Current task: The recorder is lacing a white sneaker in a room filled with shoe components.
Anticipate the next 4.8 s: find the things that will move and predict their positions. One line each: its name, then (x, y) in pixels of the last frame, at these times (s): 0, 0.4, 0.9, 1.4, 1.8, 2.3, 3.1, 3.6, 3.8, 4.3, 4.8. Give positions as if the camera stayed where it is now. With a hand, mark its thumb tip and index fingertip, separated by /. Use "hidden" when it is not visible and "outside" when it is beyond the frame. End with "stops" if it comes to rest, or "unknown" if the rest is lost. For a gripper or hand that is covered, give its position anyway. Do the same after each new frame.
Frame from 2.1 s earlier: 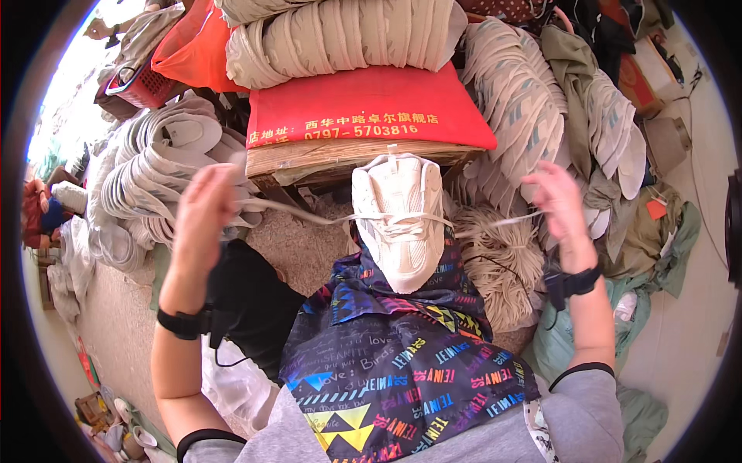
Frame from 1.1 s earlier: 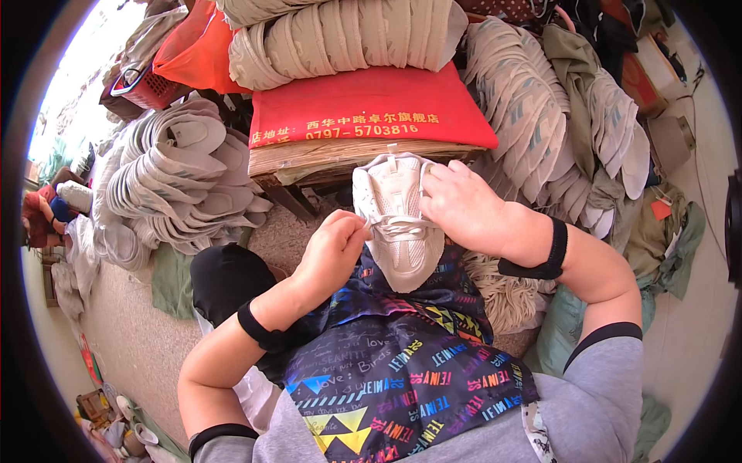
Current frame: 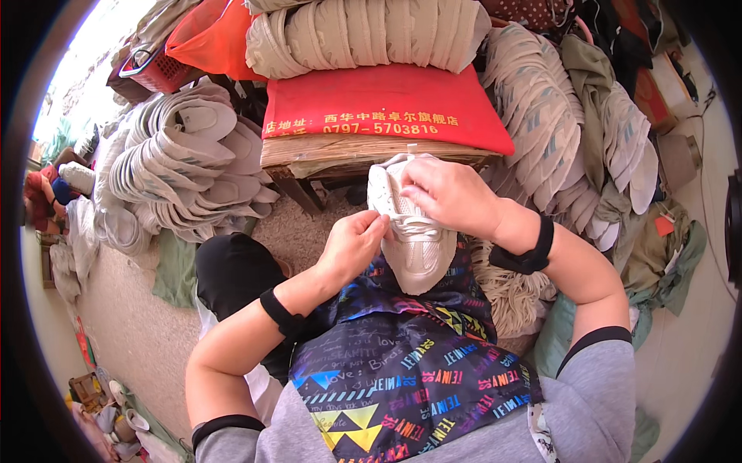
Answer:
white shoelace: (410, 227) (403, 229) (399, 230) (397, 227) (408, 219) (415, 215) stops
left hand: (385, 218)/(390, 236) (373, 208)/(380, 222) (388, 222)/(392, 244) (390, 218)/(383, 233) (415, 202)/(422, 186) (255, 135)/(265, 134) (192, 156)/(200, 149) (182, 162)/(191, 153) (187, 156)/(197, 148) (182, 162)/(194, 154) (148, 162)/(158, 148)
right hand: (409, 190)/(411, 184) (405, 220)/(402, 207) (402, 217)/(395, 211) (406, 214)/(401, 211) (431, 214)/(411, 220) (597, 72)/(589, 65) (443, 206)/(443, 196) (567, 123)/(568, 121) (547, 116)/(536, 120) (439, 226)/(437, 218) (474, 201)/(468, 194)

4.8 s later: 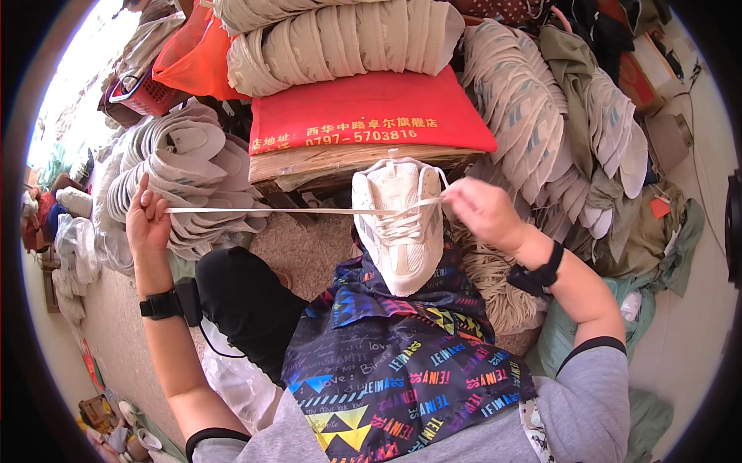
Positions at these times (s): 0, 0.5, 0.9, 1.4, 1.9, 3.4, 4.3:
white shoelace: (398, 216) (399, 217) (400, 221) (400, 223) (401, 222) (394, 227) (384, 230)
left hand: (143, 185)/(151, 171) (136, 199)/(144, 187) (324, 187)/(333, 192) (368, 220)/(369, 237) (370, 220)/(364, 211) (362, 177)/(372, 181) (355, 200)/(363, 196)
right hand: (457, 200)/(450, 195) (624, 164)/(621, 154) (480, 178)/(472, 162) (435, 205)/(435, 207) (439, 211)/(442, 214) (405, 214)/(408, 213) (400, 207)/(399, 196)

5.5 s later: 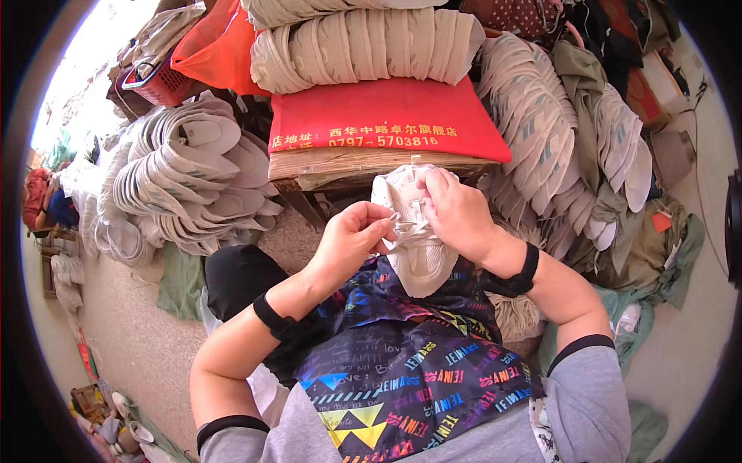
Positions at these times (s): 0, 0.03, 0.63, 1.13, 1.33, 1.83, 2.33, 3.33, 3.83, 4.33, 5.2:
white shoelace: (409, 230) (409, 230) (411, 234) (418, 223) (420, 219) (419, 221) (418, 222) (422, 221) (425, 217) (416, 218) (416, 216)
left hand: (386, 219)/(391, 218) (388, 219)/(393, 218) (396, 229)/(391, 227) (397, 216)/(391, 211) (405, 214)/(397, 211) (402, 213)/(398, 207) (405, 219)/(398, 211) (383, 251)/(376, 249) (395, 207)/(396, 199) (367, 200)/(365, 198) (151, 190)/(148, 191)
right hand: (427, 205)/(427, 187) (426, 203)/(426, 184) (405, 201)/(402, 189) (426, 200)/(426, 196) (435, 223)/(439, 218) (437, 215)/(443, 208) (437, 211)/(443, 207) (578, 128)/(588, 143) (595, 127)/(592, 122) (440, 229)/(446, 222) (464, 226)/(450, 226)

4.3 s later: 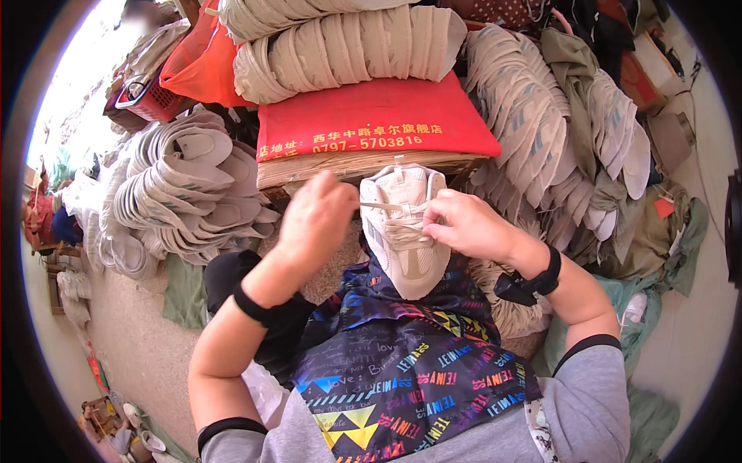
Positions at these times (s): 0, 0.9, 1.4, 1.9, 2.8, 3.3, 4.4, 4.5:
left hand: (353, 203)/(350, 201) (148, 205)/(145, 205) (339, 215)/(337, 200) (370, 221)/(361, 204) (383, 227)/(374, 223) (375, 222)/(365, 214) (375, 219)/(372, 214) (374, 220)/(371, 214)
right hand: (429, 228)/(434, 221) (447, 225)/(434, 225) (586, 440)/outside (628, 407)/(605, 428) (445, 227)/(442, 218) (433, 232)/(435, 232) (427, 200)/(430, 203) (429, 196)/(433, 198)

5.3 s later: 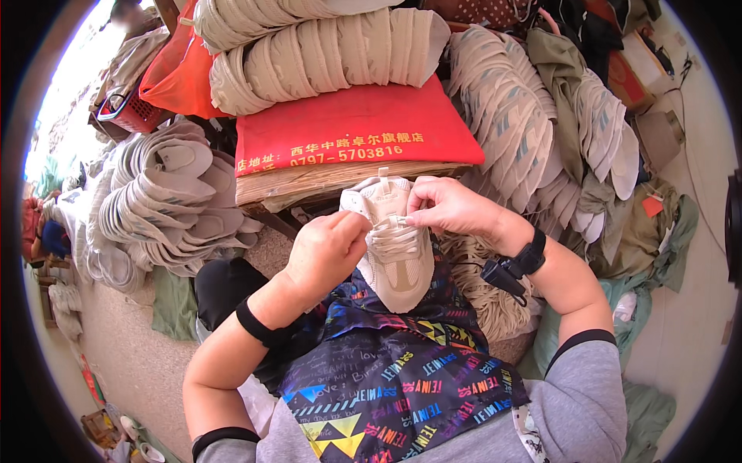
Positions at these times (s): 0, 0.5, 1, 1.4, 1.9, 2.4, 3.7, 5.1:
white shoelace: (392, 234) (389, 235) (390, 230) (394, 226) (392, 229) (393, 230) (393, 231) (413, 247)
left hand: (360, 237)/(363, 227) (337, 254)/(347, 240) (331, 198)/(334, 181) (213, 195)/(223, 188) (138, 261)/(143, 256) (308, 204)/(320, 206) (361, 223)/(353, 214) (418, 222)/(427, 222)
right hand: (409, 226)/(415, 220) (410, 229)/(411, 222) (437, 211)/(440, 208) (471, 192)/(469, 190) (578, 184)/(578, 175) (482, 191)/(482, 181) (427, 208)/(417, 197) (446, 174)/(412, 196)

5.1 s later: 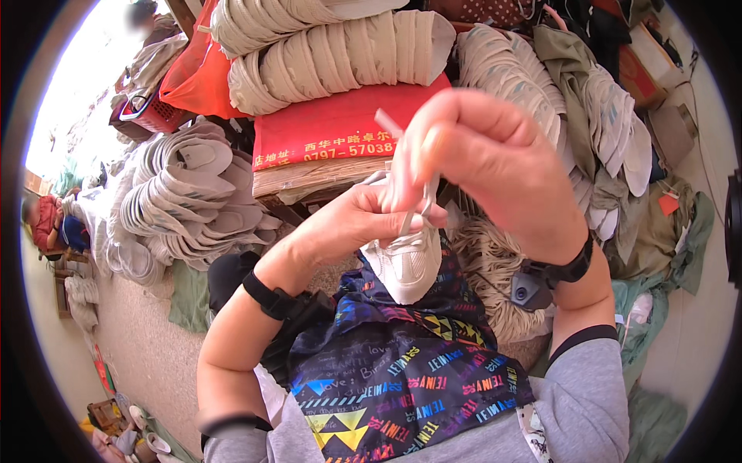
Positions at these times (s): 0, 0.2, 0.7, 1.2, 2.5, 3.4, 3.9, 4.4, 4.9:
white shoelace: (408, 226) (401, 210) (399, 215) (402, 217) (399, 224) (392, 233) (390, 221) (403, 212) (400, 215)
left hand: (418, 207)/(429, 208) (362, 161)/(377, 165) (215, 166)/(226, 158) (374, 206)/(371, 197) (365, 219)/(364, 231) (367, 212)/(366, 232) (381, 205)/(387, 184) (375, 182)/(389, 181) (301, 198)/(314, 188)
right hand: (423, 146)/(397, 169) (472, 84)/(452, 81) (582, 116)/(583, 106) (433, 200)/(435, 202) (413, 192)/(418, 191) (379, 207)/(376, 203) (393, 203)/(383, 209) (412, 128)/(401, 141) (458, 161)/(448, 157)

